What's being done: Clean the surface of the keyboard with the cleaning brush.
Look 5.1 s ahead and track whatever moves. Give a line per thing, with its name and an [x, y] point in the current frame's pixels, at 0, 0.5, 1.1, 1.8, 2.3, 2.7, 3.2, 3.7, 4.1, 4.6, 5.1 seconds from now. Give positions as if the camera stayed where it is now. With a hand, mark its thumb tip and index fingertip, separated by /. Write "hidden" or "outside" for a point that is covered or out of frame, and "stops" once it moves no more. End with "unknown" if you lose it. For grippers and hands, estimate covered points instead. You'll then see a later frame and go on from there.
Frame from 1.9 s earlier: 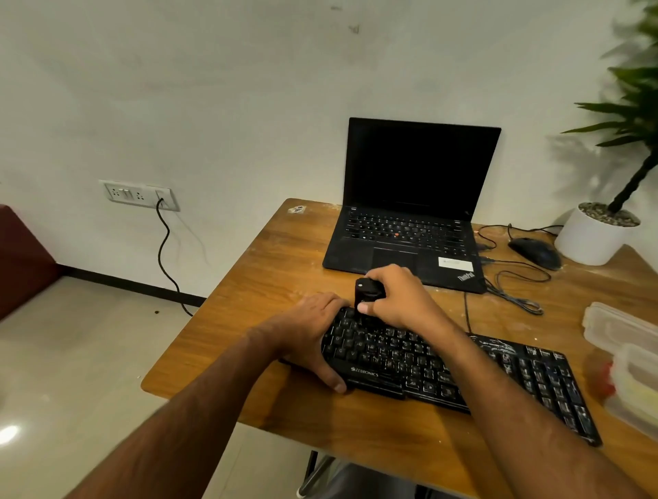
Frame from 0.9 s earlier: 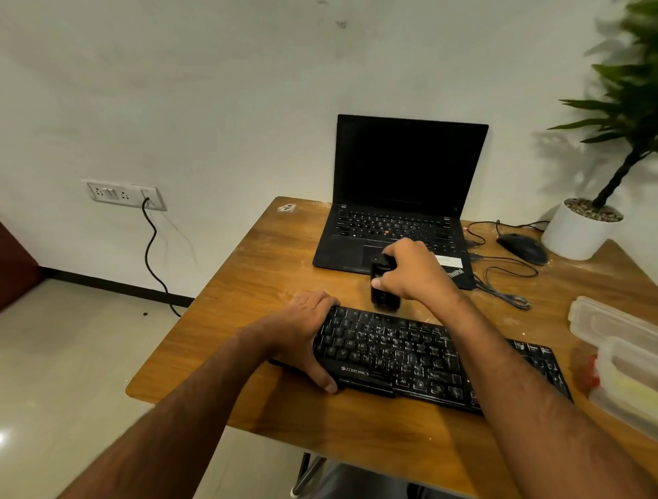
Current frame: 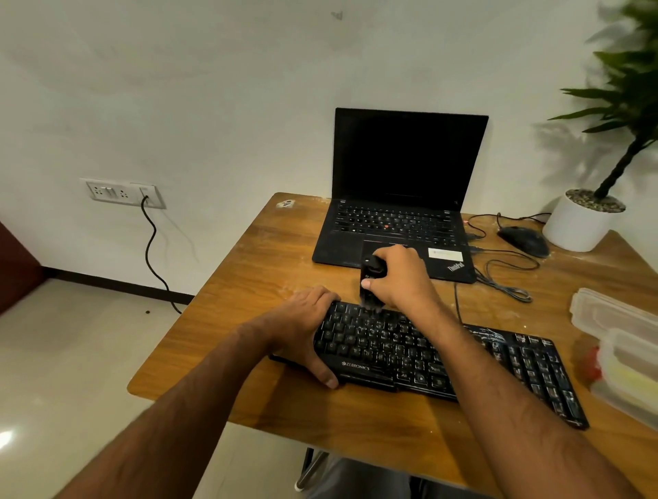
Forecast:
black cleaning brush: [372, 281] [374, 297] [356, 301] [380, 293] [389, 306] [389, 306] [374, 297] [357, 301] [352, 307] [364, 299] [375, 308]
right hand: [364, 283]/[367, 272] [361, 294]/[365, 282] [344, 306]/[348, 287] [370, 294]/[376, 280] [385, 303]/[387, 295] [385, 303]/[386, 294] [363, 293]/[370, 285] [345, 308]/[353, 296] [343, 304]/[348, 295] [355, 295]/[360, 289] [365, 308]/[369, 297]

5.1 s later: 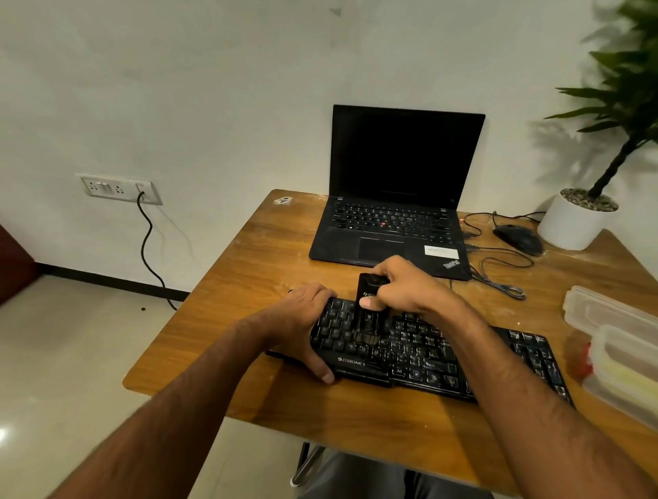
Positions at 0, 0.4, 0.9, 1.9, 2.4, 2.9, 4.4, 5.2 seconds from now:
black cleaning brush: [371, 305] [381, 309] [390, 306] [365, 311] [355, 308] [349, 307] [378, 314] [365, 320]
right hand: [361, 304]/[365, 293] [375, 309]/[375, 297] [380, 305]/[384, 291] [359, 306]/[360, 291] [346, 306]/[350, 289] [338, 311]/[343, 296] [368, 310]/[370, 299] [357, 326]/[353, 314]

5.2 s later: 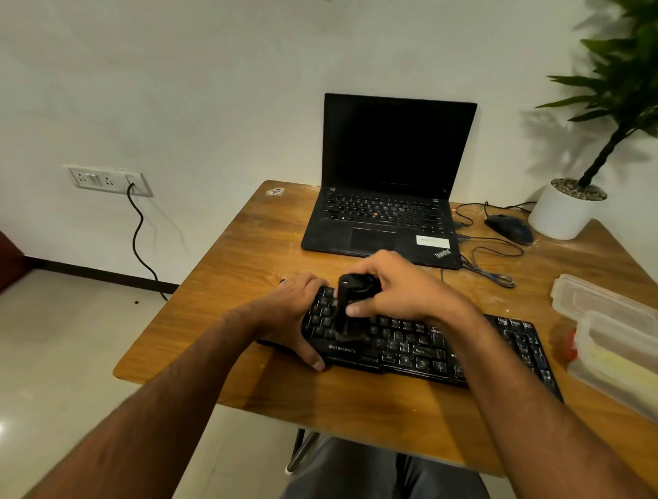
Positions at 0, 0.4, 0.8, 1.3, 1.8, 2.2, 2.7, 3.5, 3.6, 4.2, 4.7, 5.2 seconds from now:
black cleaning brush: [355, 307] [379, 334] [374, 336] [408, 279] [393, 277] [396, 273] [406, 283] [408, 285] [431, 287] [439, 285] [448, 291] [442, 301]
left hand: [322, 364]/[332, 289] [321, 365]/[331, 288] [322, 365]/[331, 287] [347, 370]/[359, 289] stops
right hand: [347, 313]/[343, 301] [375, 343]/[359, 324] [368, 343]/[355, 323] [394, 276]/[401, 266] [382, 270]/[390, 259] [387, 267]/[395, 256] [397, 277]/[408, 264] [399, 288]/[404, 273] [425, 290]/[430, 274] [433, 282]/[440, 269] [435, 292]/[442, 278] [429, 302]/[435, 288]

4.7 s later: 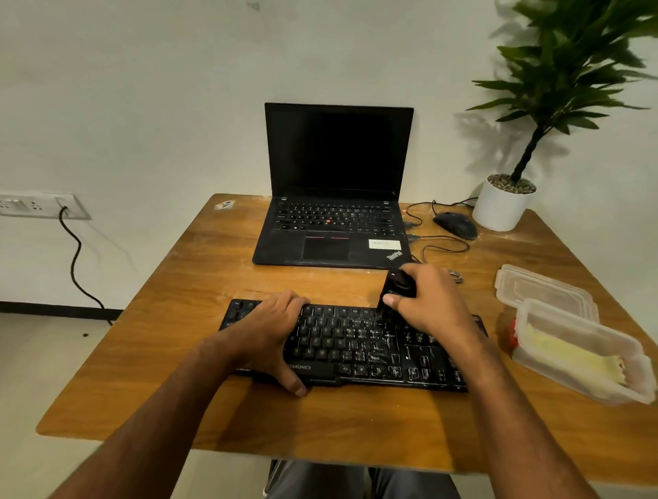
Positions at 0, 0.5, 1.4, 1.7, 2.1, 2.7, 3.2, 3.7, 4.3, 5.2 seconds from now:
black cleaning brush: [396, 295] [391, 305] [361, 297] [358, 299] [348, 308] [358, 300] [370, 315] [384, 304] [401, 313] [387, 314]
left hand: [305, 389]/[314, 300] [305, 390]/[314, 302] [305, 390]/[314, 300] [305, 390]/[313, 300] [306, 388]/[313, 299] [305, 390]/[313, 301] [306, 389]/[312, 299] [305, 389]/[313, 299] [305, 389]/[313, 299] [331, 394]/[332, 300]
right hand: [384, 297]/[390, 282] [379, 308]/[384, 294] [348, 299]/[354, 288] [343, 302]/[349, 286] [340, 309]/[342, 292] [347, 302]/[351, 286] [358, 314]/[365, 298] [371, 301]/[377, 283] [389, 308]/[397, 291] [374, 314]/[381, 305]

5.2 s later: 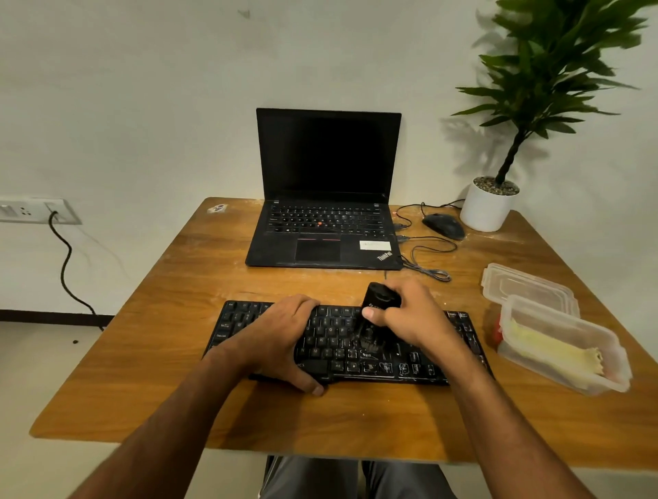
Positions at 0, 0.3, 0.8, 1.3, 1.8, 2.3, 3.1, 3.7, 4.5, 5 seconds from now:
black cleaning brush: [377, 312] [369, 303] [360, 316] [358, 318] [335, 312] [343, 318] [367, 314] [386, 327] stops
right hand: [364, 312]/[371, 303] [359, 300]/[361, 291] [347, 318]/[353, 307] [344, 319]/[349, 302] [322, 317]/[328, 303] [330, 322]/[337, 307] [352, 316]/[361, 300] [367, 328]/[374, 306] [366, 329]/[370, 306] [370, 331]/[375, 314]

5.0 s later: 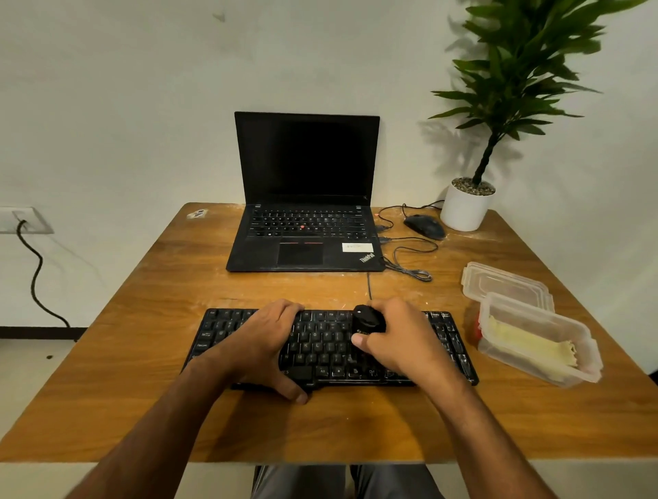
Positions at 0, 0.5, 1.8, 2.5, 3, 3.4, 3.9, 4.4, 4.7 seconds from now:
black cleaning brush: [367, 329] [382, 330] [350, 339] [343, 358] [343, 366] [325, 370] [344, 361] [383, 347] [399, 329]
black external keyboard: [329, 348] [328, 347] [328, 347] [330, 348] [330, 348] [329, 347] [330, 347] [316, 345] [301, 343]
left hand: [309, 398]/[307, 303] [308, 398]/[308, 304] [309, 401]/[306, 305] [306, 396]/[307, 305] [306, 397]/[306, 306] [305, 399]/[306, 306] [305, 397]/[307, 306] [290, 395]/[295, 302] [273, 393]/[279, 298]
right hand: [351, 333]/[357, 315] [367, 324]/[374, 310] [337, 332]/[343, 323] [326, 363]/[324, 343] [334, 379]/[329, 355] [319, 388]/[311, 364] [332, 378]/[328, 351] [364, 355]/[369, 331] [383, 328]/[387, 310]

